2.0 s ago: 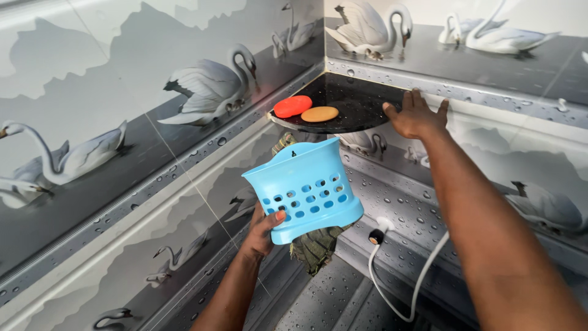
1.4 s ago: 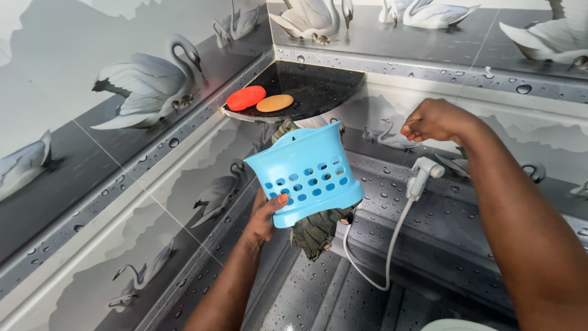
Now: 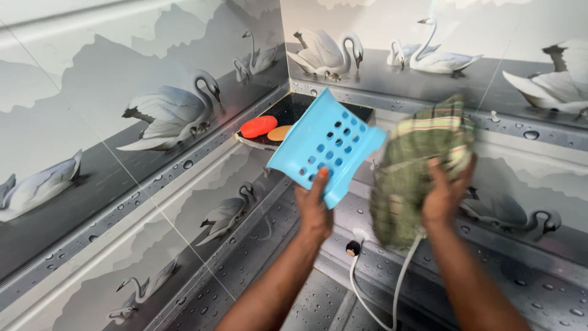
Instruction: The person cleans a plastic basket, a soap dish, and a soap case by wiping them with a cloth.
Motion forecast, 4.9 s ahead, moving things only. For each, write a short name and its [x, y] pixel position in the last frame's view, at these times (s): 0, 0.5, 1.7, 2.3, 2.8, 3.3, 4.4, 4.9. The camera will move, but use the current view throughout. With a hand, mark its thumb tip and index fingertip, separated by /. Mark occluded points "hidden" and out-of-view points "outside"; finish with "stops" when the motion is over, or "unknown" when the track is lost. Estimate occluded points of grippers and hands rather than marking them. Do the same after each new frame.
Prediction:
light blue plastic basket: [327, 150] [379, 152] [425, 174] [335, 86] [384, 118] [391, 173] [326, 63] [314, 79]
green plaid cloth: [420, 170] [480, 83] [452, 115] [458, 151] [496, 125] [428, 170] [450, 153] [457, 175]
left hand: [327, 172]/[318, 159] [390, 172]/[378, 160] [407, 216]/[387, 171] [360, 116]/[318, 92] [369, 156]/[352, 120] [381, 191]/[380, 141] [354, 92]/[304, 81] [344, 101]/[306, 82]
right hand: [431, 162]/[449, 144] [452, 132]/[445, 120] [430, 137]/[443, 116] [433, 137]/[442, 112] [443, 147]/[456, 111] [414, 148]/[413, 113] [464, 126]/[464, 122] [459, 152]/[459, 146]

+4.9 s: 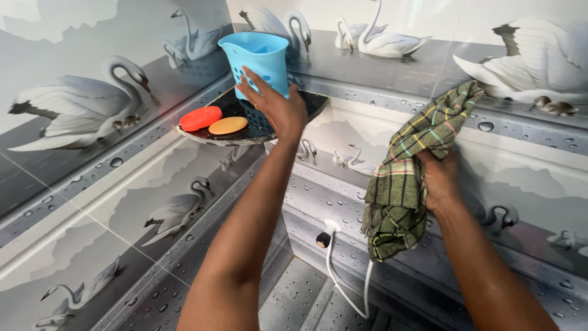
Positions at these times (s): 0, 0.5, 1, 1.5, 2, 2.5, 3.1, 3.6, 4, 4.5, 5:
light blue plastic basket: [258, 66] [253, 105] stops
green plaid cloth: [412, 170] [428, 181] [443, 258] outside outside outside outside outside outside outside outside
left hand: [294, 90]/[247, 70] [418, 193]/[402, 160] [437, 277]/[433, 272] outside outside outside outside outside outside outside outside
right hand: [413, 146]/[414, 139] [422, 188]/[410, 175] [467, 262]/[475, 242] outside outside outside outside outside outside outside outside

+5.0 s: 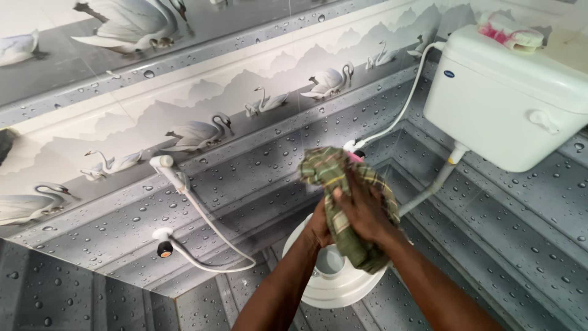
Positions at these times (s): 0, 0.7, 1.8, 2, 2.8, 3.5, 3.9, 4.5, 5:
green plaid cloth: [347, 204] [325, 200] [362, 217] [340, 220] [359, 226] [374, 208] [379, 214] [371, 225] [367, 233]
pink slotted soap dish: [353, 160] [307, 165] hidden hidden [329, 176] [332, 185] [340, 199] [356, 195] [357, 198]
left hand: [329, 188]/[357, 190] [297, 182]/[331, 181] [357, 220]/[352, 197] [342, 194]/[343, 185] [357, 203]/[342, 183] [323, 226]/[324, 182] [332, 209]/[331, 183] [360, 215]/[350, 193] [361, 221]/[349, 195]
right hand: [337, 189]/[346, 163] [313, 216]/[323, 180] [348, 161]/[349, 155] [334, 186]/[343, 158] [362, 178]/[351, 167] [376, 179]/[378, 159] [389, 173]/[391, 165] [358, 159]/[363, 149] [356, 163]/[354, 156]

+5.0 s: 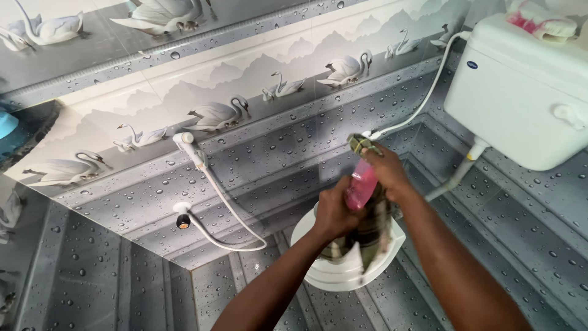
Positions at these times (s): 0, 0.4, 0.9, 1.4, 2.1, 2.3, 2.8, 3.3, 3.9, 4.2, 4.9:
green plaid cloth: [370, 221] [396, 198] [358, 221] [416, 187] [368, 187] [380, 193] [375, 198] [438, 192] [416, 215] [397, 215] [391, 210]
pink slotted soap dish: [362, 185] [360, 177] [340, 148] [350, 166] [342, 161] [340, 181] [360, 166] [374, 179] [399, 195] [402, 183] [408, 151]
left hand: [363, 206]/[353, 181] [338, 185]/[331, 166] [329, 163]/[318, 157] [348, 172]/[334, 158] [330, 170]/[321, 162] [333, 176]/[324, 167] [354, 176]/[341, 169] [366, 176]/[354, 169] [409, 202]/[398, 182] [409, 207]/[397, 173] [395, 171]/[379, 163]
right hand: [365, 152]/[364, 146] [406, 146]/[387, 144] [358, 166]/[371, 148] [368, 143]/[387, 119] [348, 220]/[342, 210] [380, 196]/[366, 189] [356, 219]/[351, 197] [429, 170]/[433, 156] [410, 167]/[416, 149] [402, 175]/[401, 161] [418, 176]/[421, 164]

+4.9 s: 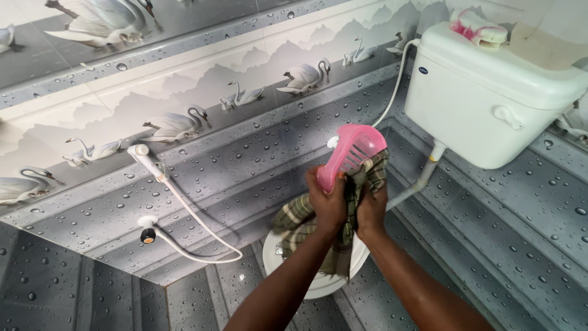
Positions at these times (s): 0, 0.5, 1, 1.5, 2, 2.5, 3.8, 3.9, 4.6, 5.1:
green plaid cloth: [342, 213] [372, 209] [361, 222] [359, 185] [354, 201] [363, 215] [280, 263] [273, 269] [267, 272] [269, 240]
pink slotted soap dish: [352, 154] [350, 172] [343, 177] [355, 186] [355, 191] [350, 186] [279, 162] [274, 160] [250, 170] [265, 197]
left hand: [340, 175]/[325, 167] [344, 181]/[316, 164] [340, 181]/[337, 161] [337, 188]/[358, 183] [343, 185]/[364, 184] [342, 186]/[359, 182] [278, 186]/[279, 164] [271, 184]/[276, 164] [254, 196]/[234, 162] [252, 186]/[252, 176]
right hand: [365, 178]/[369, 167] [374, 175]/[370, 172] [380, 177]/[373, 172] [358, 179]/[356, 156] [351, 187]/[348, 171] [356, 181]/[359, 175] [281, 214]/[279, 214] [269, 223]/[273, 217] [268, 208]/[269, 225] [252, 254]/[260, 238]

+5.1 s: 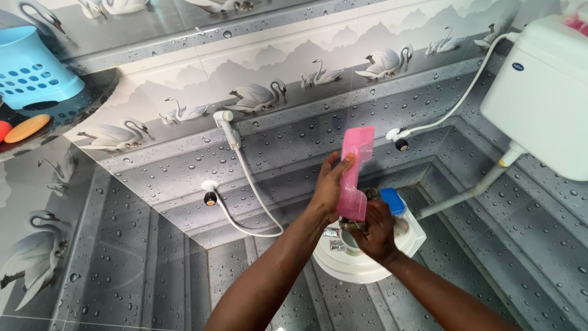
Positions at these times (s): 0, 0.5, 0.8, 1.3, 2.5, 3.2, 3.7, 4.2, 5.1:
green plaid cloth: [364, 211] [353, 255] [376, 256] [353, 235] [368, 249] [384, 168] [367, 238] [383, 191] [387, 229]
pink slotted soap dish: [355, 173] [370, 173] [365, 175] [355, 181] [348, 183] [355, 203] [357, 209] [351, 206] [365, 199]
left hand: [348, 159]/[339, 152] [354, 171]/[367, 179] [362, 178]/[346, 161] [337, 165]/[336, 156] [328, 154]/[325, 150] [346, 169]/[353, 179] [341, 178]/[351, 189] [335, 175]/[347, 186] [329, 173]/[344, 199]
right hand: [347, 222]/[354, 209] [350, 213]/[357, 203] [346, 213]/[353, 203] [355, 229]/[348, 207] [368, 209]/[367, 201] [374, 177]/[368, 157] [358, 175]/[355, 171] [358, 172]/[351, 166] [391, 155]/[388, 164]

